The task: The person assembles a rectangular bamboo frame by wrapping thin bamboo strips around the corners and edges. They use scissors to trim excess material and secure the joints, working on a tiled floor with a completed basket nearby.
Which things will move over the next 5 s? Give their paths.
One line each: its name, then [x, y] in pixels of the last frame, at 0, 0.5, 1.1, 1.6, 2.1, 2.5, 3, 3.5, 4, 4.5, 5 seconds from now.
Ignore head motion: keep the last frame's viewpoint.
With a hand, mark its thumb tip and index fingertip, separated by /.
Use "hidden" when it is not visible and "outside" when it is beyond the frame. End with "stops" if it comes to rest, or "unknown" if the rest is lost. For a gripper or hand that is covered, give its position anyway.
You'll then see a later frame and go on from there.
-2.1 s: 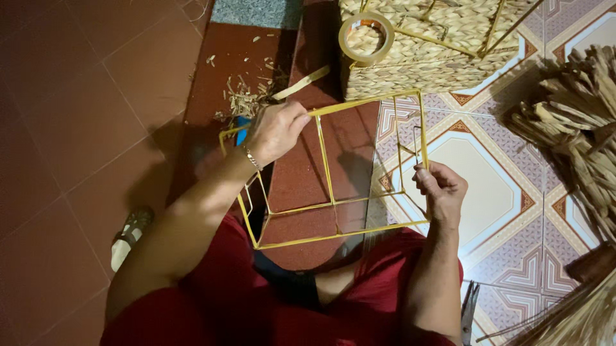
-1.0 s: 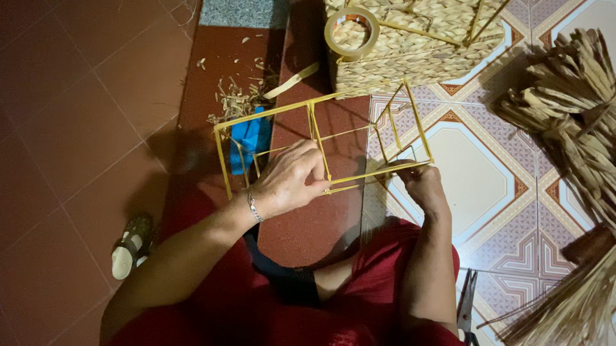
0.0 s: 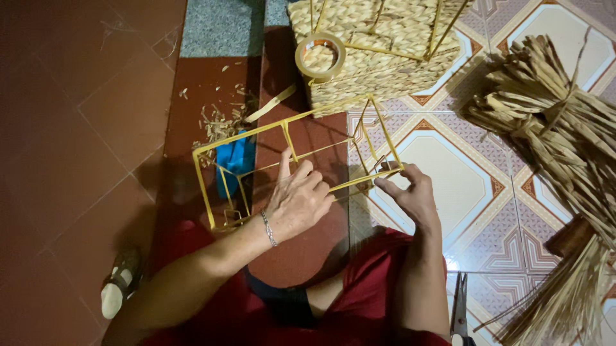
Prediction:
yellow rectangular basket frame: [296, 163] [296, 164] [303, 176] [306, 173] [305, 172] [307, 173] [308, 174] [309, 173] [308, 172] [309, 180] [324, 185]
left hand: [329, 198]/[321, 192] [345, 188]/[338, 194] [356, 200]/[351, 198] [307, 148]/[310, 160] [306, 130]/[300, 120] [308, 131]/[312, 132] [322, 128]/[325, 132] [320, 128]/[324, 132] [315, 129]/[309, 105] [274, 145]/[275, 145] [280, 152]/[281, 160]
right hand: [379, 182]/[387, 168] [408, 165]/[400, 152] [404, 171]/[396, 177] [405, 170]/[403, 179] [407, 169]/[408, 182] [411, 169]/[412, 182] [411, 169]/[412, 181] [409, 167]/[411, 180] [406, 167]/[407, 177] [406, 167]/[407, 177] [425, 162]/[427, 173]

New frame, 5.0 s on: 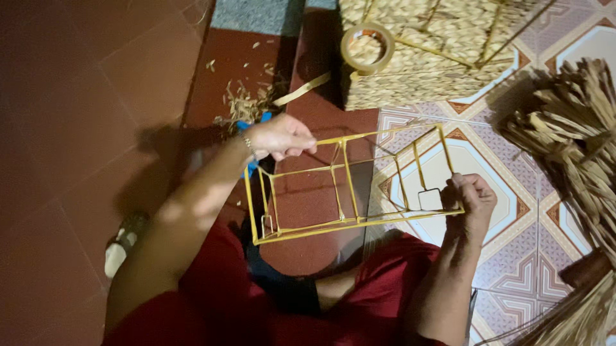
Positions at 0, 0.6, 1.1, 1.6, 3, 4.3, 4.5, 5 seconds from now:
yellow rectangular basket frame: [350, 184] [352, 180] [362, 188] [333, 165] [293, 186] [299, 190] [308, 183] [330, 169]
left hand: [312, 143]/[310, 152] [284, 148]/[279, 149] [299, 149]/[286, 163] [281, 213]/[264, 205] [280, 164]/[290, 178] [300, 239]/[301, 231] [309, 228]/[305, 227] [329, 230]/[326, 221]
right hand: [459, 177]/[459, 188] [468, 172]/[462, 180] [495, 197]/[465, 183] [442, 181]/[404, 174] [361, 209]/[364, 206] [375, 206]/[379, 202] [385, 202]/[382, 201] [409, 181]/[406, 181]

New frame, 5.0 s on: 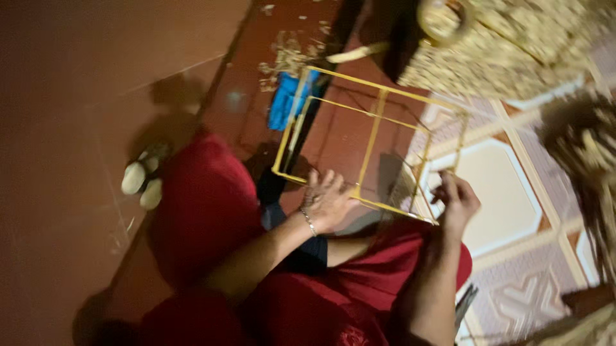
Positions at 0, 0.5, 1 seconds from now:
left hand: [356, 202]/[354, 193] [355, 186]/[346, 188] [341, 187]/[333, 188]
right hand: [447, 175]/[443, 175] [453, 166]/[452, 172] [456, 169]/[455, 177]

